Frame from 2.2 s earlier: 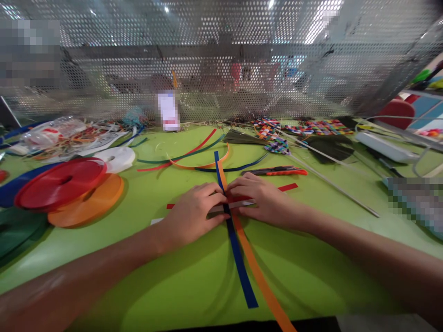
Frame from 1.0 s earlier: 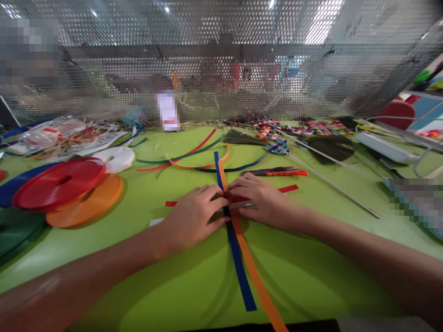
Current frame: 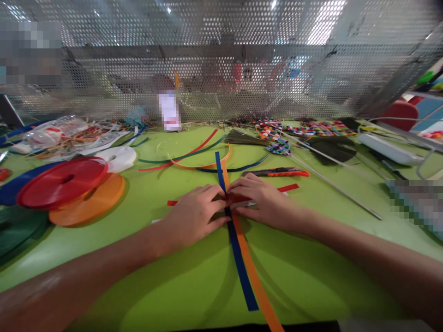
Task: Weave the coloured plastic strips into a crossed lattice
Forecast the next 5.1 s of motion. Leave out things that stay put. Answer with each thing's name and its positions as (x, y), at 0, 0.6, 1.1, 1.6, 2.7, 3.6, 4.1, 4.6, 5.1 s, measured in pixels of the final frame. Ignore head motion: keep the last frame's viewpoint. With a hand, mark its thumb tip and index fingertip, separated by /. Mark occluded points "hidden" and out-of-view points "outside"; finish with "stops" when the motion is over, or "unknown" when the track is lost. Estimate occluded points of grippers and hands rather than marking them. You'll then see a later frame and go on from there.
green plastic strip: (239, 170) (239, 170) (239, 170) (239, 170) (266, 160) (260, 168) (257, 168) (259, 168) (262, 167)
blue plastic strip: (231, 171) (231, 171) (231, 171) (231, 171) (259, 159) (271, 160) (265, 161) (271, 149) (261, 157)
right hand: (235, 206)/(227, 202) (234, 207)/(225, 201) (232, 202)/(229, 197) (247, 177)/(244, 173) (265, 159)/(257, 158) (266, 158)/(259, 162) (261, 163)/(250, 169) (271, 147)/(260, 150) (255, 162)/(252, 164)

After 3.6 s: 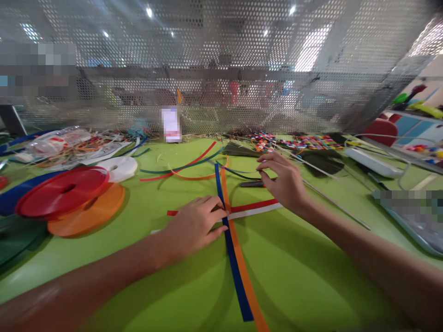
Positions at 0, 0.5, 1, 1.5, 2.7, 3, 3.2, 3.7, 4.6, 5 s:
green plastic strip: (258, 179) (255, 180) (257, 179) (259, 178) (266, 180) (268, 177) (268, 181) (274, 193) (254, 218) (255, 218)
blue plastic strip: (267, 172) (262, 173) (267, 162) (257, 170) stops
right hand: (263, 170)/(256, 174) (258, 175)/(248, 180) (267, 160)/(257, 163) (252, 173)/(250, 175) (251, 179)/(247, 182) (256, 175)/(246, 173) (258, 176)/(252, 182) (253, 187)/(238, 183) (260, 210)/(265, 221) (260, 213)/(260, 216)

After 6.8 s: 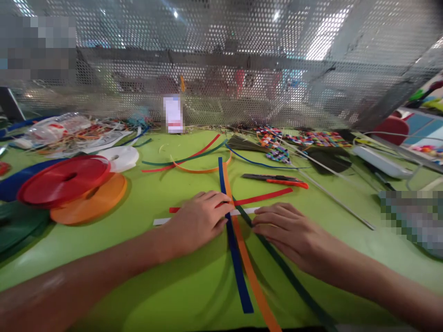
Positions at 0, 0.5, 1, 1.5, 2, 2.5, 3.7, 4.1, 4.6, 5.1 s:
green plastic strip: (271, 250) (257, 250) (251, 250) (244, 236) (244, 236) stops
right hand: (267, 234)/(250, 232) (254, 236)/(242, 217) (246, 230)/(233, 196) (237, 206)/(225, 182) (236, 217)/(225, 182) (237, 210)/(229, 187) (244, 202)/(241, 209) (251, 200)/(241, 210) stops

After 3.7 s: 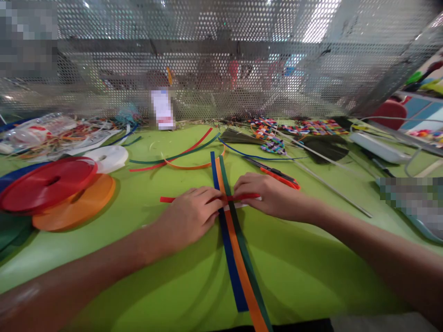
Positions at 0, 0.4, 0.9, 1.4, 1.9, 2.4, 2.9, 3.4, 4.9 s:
white plastic strip: (154, 149) (154, 149) (154, 149) (154, 149) (154, 149) (154, 149) (156, 126) hidden (164, 143)
left hand: (219, 212)/(226, 205) (216, 212)/(227, 206) (217, 212)/(226, 206) (217, 212)/(224, 208) (218, 213)/(225, 209) (217, 213)/(223, 209) (215, 215)/(225, 209) (217, 214)/(224, 209) (216, 217)/(221, 213)
right hand: (238, 198)/(235, 205) (246, 195)/(235, 207) (246, 197)/(238, 206) (244, 198)/(239, 207) (225, 166)/(219, 172) (191, 164)/(189, 168) (177, 136)/(176, 141) (212, 135)/(207, 139) (193, 152)/(189, 152)

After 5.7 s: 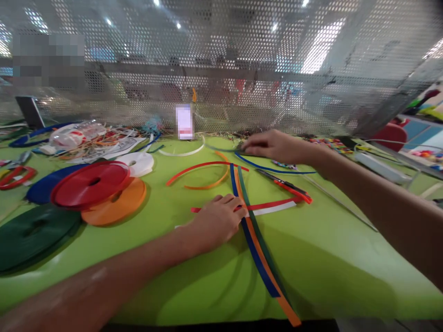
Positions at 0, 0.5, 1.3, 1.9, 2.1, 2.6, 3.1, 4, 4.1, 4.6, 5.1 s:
blue plastic strip: (269, 170) (269, 170) (272, 170) (294, 163) (294, 181) (312, 182) (302, 189) (305, 194) (303, 196) (306, 198) (325, 203)
green plastic strip: (239, 150) (273, 176) (215, 152) stops
left hand: (238, 220)/(244, 214) (238, 217)/(245, 212) (238, 218)/(246, 216) (243, 227)/(252, 224) (244, 228)/(252, 225) (248, 223)/(256, 223) stops
right hand: (247, 150)/(240, 153) (284, 173)/(280, 178) (269, 169)/(268, 169) (285, 168)/(277, 168) (284, 181)/(271, 184) (295, 182)/(288, 186) (284, 191)/(271, 191) (279, 203)/(280, 210) (278, 202)/(281, 209) (275, 204)/(273, 209) (274, 210)/(251, 206)

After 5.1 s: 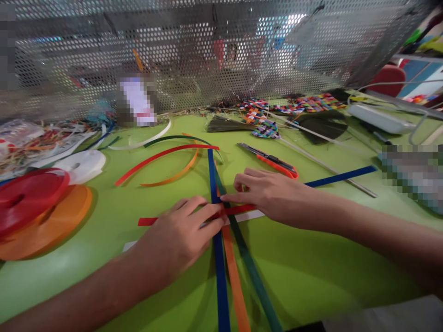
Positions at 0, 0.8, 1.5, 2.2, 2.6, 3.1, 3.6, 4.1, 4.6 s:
blue plastic strip: (305, 185) (300, 190) (327, 206) (311, 195) (295, 185) (276, 190) (266, 193) (256, 197) (250, 198)
right hand: (248, 199)/(221, 198) (241, 203)/(220, 198) (240, 199)/(226, 194) (241, 194)/(226, 189) (239, 197)/(219, 193) (247, 195)/(240, 200) unknown

